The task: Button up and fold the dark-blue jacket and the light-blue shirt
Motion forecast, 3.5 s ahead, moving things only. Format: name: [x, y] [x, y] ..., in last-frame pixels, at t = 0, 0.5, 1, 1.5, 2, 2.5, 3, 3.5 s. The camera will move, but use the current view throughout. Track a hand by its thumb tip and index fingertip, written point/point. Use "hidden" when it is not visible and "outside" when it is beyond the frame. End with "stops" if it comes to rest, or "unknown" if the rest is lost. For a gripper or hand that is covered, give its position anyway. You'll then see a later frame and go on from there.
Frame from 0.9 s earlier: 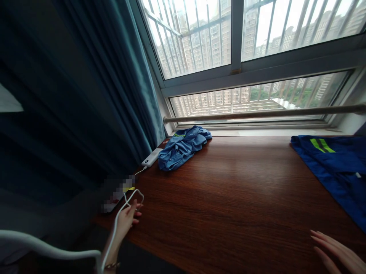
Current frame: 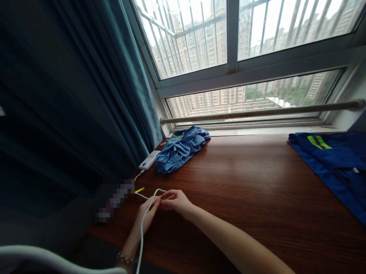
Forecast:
light-blue shirt: [181, 150] [181, 150] [181, 150] [181, 150] [181, 150] [181, 150] [178, 149] [191, 185]
white charging cable with yellow tag: [150, 199] [150, 201] [150, 202] [149, 203] [123, 213] stops
right hand: [159, 203]/[160, 199] [157, 211]/[157, 202] [158, 210]/[157, 202] [157, 212]/[157, 203] [157, 213]/[158, 200] [171, 191]/[166, 190] [175, 170]/[176, 170] [209, 216]/[209, 214]

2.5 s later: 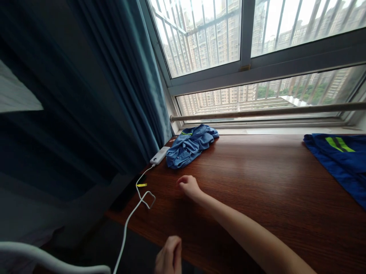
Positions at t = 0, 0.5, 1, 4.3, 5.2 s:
light-blue shirt: [190, 146] [189, 145] [204, 177] [295, 203] [277, 181]
right hand: [181, 184]/[176, 183] [184, 165]/[185, 165] [218, 210]/[217, 208] [344, 158]/[340, 156] [316, 162]/[310, 150]

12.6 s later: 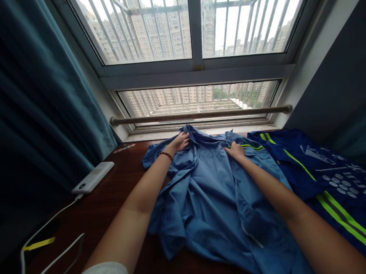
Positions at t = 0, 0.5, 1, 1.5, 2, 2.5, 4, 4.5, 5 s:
light-blue shirt: [214, 198] [216, 193] [221, 198] [227, 210] [220, 217] [223, 239] [221, 236] [225, 233] [212, 202]
left hand: [191, 135]/[190, 134] [163, 186]/[158, 181] [121, 222]/[118, 224] outside/[187, 266] outside/[127, 269] outside [216, 242]/[221, 231] [205, 186]/[200, 193] [196, 148]/[193, 147]
right hand: [227, 149]/[233, 146] [230, 135]/[233, 133] [316, 256]/[306, 233] outside/[329, 254] unknown

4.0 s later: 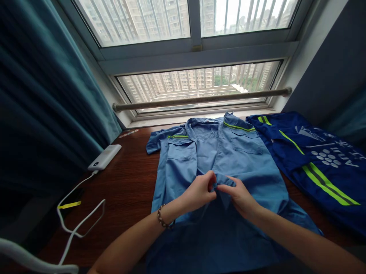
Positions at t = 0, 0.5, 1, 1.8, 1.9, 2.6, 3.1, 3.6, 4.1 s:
light-blue shirt: [216, 190] [219, 188] [210, 175] [210, 173] [210, 174] [211, 171] stops
left hand: [212, 194]/[216, 187] [204, 155]/[199, 162] [196, 129]/[192, 129] [200, 133]/[201, 124] [202, 136]/[202, 131] [197, 126]/[190, 124] [192, 119]/[190, 116] [197, 124]/[196, 127] [199, 122]/[195, 122]
right hand: [218, 187]/[217, 183] [226, 153]/[228, 153] [220, 128]/[221, 128] [212, 135]/[214, 131] [210, 134]/[212, 130] [199, 130]/[199, 130] [204, 127]/[202, 127] [208, 129]/[207, 127] [216, 121]/[216, 124]

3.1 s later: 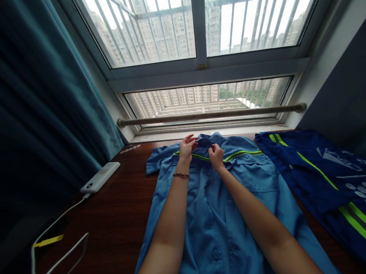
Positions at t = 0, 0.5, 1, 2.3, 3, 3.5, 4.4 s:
left hand: [196, 140]/[194, 136] [201, 144]/[201, 147] [204, 142]/[200, 143] [234, 168]/[234, 165] [217, 142]/[212, 139] [204, 137]/[207, 137] [211, 156]/[210, 155]
right hand: [209, 148]/[207, 147] [214, 149]/[212, 147] [223, 141]/[222, 144] [231, 137]/[229, 140] [225, 136]/[224, 134] [217, 141]/[214, 139] [225, 145]/[228, 143]

